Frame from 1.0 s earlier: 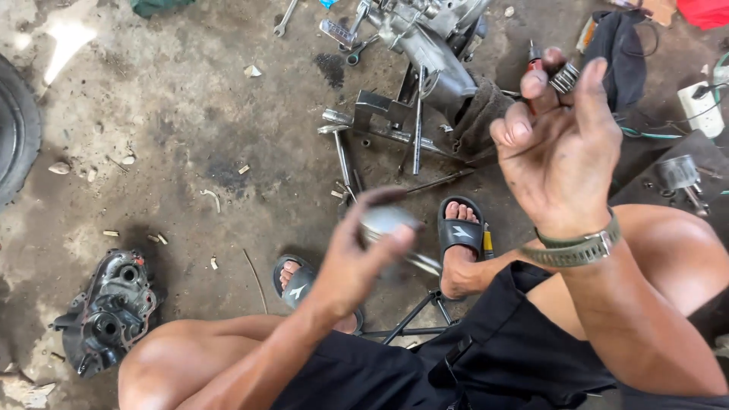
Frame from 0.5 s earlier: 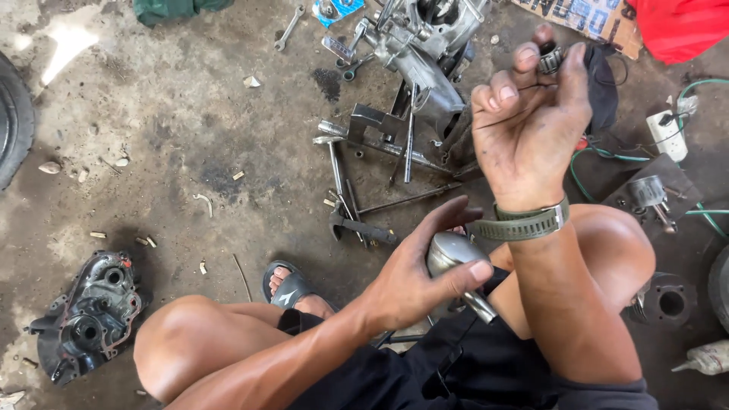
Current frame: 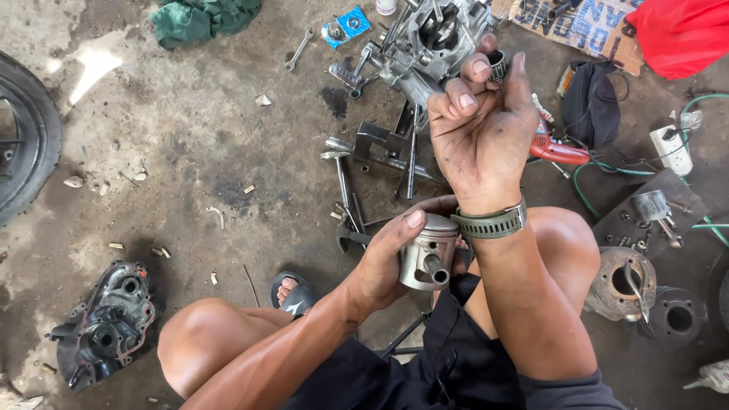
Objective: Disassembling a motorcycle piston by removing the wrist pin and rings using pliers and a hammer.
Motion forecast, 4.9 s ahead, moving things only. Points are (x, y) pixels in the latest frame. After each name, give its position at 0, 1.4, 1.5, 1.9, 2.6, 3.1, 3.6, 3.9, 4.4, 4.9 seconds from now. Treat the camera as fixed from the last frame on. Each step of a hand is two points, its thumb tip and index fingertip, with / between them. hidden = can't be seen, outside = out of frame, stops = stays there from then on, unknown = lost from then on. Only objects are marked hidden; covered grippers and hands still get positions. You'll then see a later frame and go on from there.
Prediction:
silver piston with protruding wrist pin: (429, 252) (455, 289) (461, 291) (470, 289) (481, 280) (505, 303) (363, 221) (286, 197) (318, 201) (337, 212)
small needle roller bearing: (496, 66) (592, 65) (594, 67) (594, 79) (606, 83) (654, 72) (585, 114) (431, 252) (433, 212) (432, 208)
left hand: (422, 218)/(462, 204) (487, 321)/(468, 207) (491, 329)/(474, 210) (501, 328)/(470, 199) (513, 323)/(473, 190) (543, 352)/(487, 201) (361, 211)/(357, 142) (228, 166)/(285, 142) (273, 176)/(312, 156) (329, 195)/(311, 161)
right hand: (519, 58)/(490, 50) (636, 81)/(580, 36) (632, 88)/(586, 39) (625, 99)/(581, 50) (640, 106)/(598, 45) (698, 96)/(643, 29) (547, 150)/(555, 121) (430, 258)/(442, 228) (409, 243)/(411, 235) (433, 214)/(420, 193)

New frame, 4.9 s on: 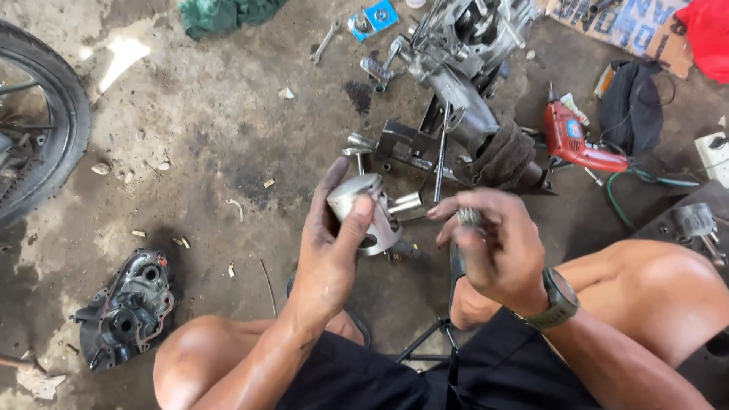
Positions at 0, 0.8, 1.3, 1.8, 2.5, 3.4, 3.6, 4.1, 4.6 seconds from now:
silver piston with protruding wrist pin: (366, 214) (363, 208) (361, 210) (357, 207) (348, 207) (339, 206) stops
small needle roller bearing: (469, 216) (479, 212) (489, 207) (464, 220) (452, 243) (423, 262) (430, 250) (427, 254) (410, 263)
left hand: (361, 198)/(340, 159) (353, 192)/(351, 160) (346, 190)/(349, 158) (346, 193)/(342, 158) (331, 189)/(333, 159) (318, 190)/(328, 161) stops
right hand: (472, 224)/(456, 199) (481, 227)/(482, 200) (490, 214)/(472, 204) (459, 229)/(466, 205) (445, 242)/(442, 223) (425, 285)/(420, 258) (430, 263)/(417, 252) (426, 263)/(424, 232) (412, 271)/(408, 248)

